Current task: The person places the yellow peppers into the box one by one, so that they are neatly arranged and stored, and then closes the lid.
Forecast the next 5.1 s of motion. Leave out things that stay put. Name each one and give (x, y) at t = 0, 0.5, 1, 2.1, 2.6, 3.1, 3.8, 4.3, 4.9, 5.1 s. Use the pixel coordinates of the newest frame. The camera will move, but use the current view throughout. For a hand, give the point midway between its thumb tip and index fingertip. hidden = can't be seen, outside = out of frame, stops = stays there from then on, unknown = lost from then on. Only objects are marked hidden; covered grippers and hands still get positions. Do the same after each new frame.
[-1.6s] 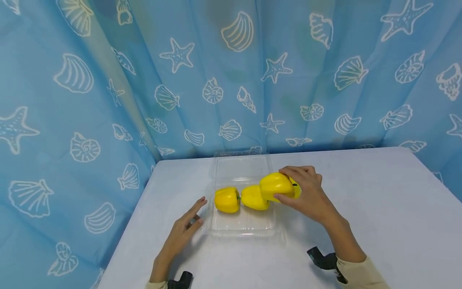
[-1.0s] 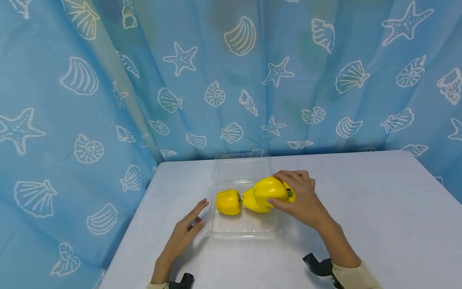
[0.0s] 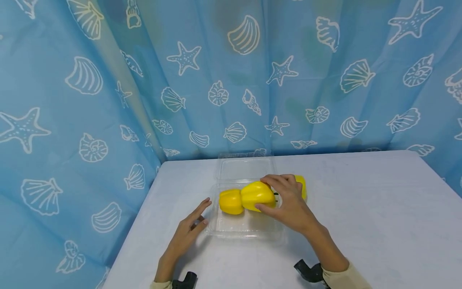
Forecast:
yellow bell pepper: (258, 197) (251, 200) (244, 204) (232, 213) (231, 216) (232, 216) (233, 219) stops
right hand: (260, 191) (253, 194) (246, 199) (234, 208) (233, 210) (232, 211) (233, 212) (233, 214) (242, 202) (248, 198)

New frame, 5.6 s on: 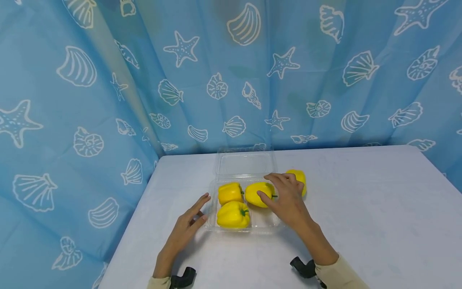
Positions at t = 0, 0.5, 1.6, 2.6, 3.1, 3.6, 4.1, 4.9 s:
yellow bell pepper: (298, 179) (298, 179) (294, 182) (296, 181) (295, 180) (297, 179) (303, 176) (306, 174)
right hand: (263, 185) (275, 179) (294, 173) (302, 177) (296, 177) (298, 177) (305, 173) (307, 171)

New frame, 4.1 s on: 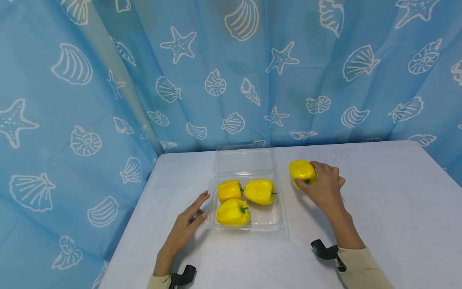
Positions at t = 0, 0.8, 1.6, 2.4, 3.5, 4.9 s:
yellow bell pepper: (302, 173) (305, 171) (305, 167) (299, 169) (287, 176) (267, 196)
right hand: (304, 170) (307, 168) (309, 165) (302, 166) (292, 174) (275, 193)

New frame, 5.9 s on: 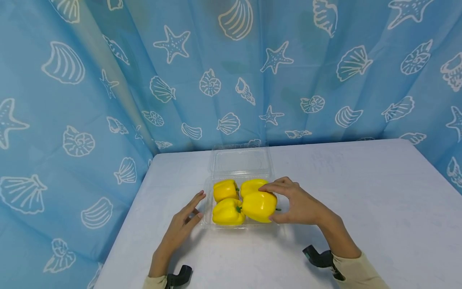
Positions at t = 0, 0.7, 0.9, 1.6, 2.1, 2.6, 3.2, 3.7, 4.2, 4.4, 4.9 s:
right hand: (266, 202) (264, 204) (264, 204) (263, 205) (263, 204) (265, 204) (263, 206) (263, 204) (267, 193) (280, 176) (281, 168)

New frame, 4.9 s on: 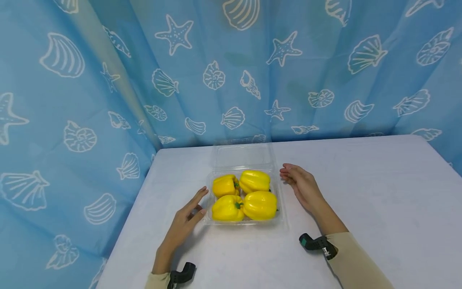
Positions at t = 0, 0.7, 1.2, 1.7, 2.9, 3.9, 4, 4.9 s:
right hand: (286, 165) (281, 156) (277, 158) (275, 159) (278, 160) (279, 165) (279, 165) (281, 169)

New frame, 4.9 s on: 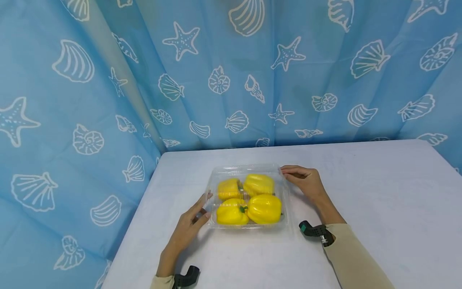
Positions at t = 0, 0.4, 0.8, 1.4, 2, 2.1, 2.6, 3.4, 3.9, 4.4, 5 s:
right hand: (285, 173) (284, 173) (284, 173) (288, 175) (291, 194) (292, 196) (293, 205) (287, 222) (288, 220) (286, 219) (288, 206)

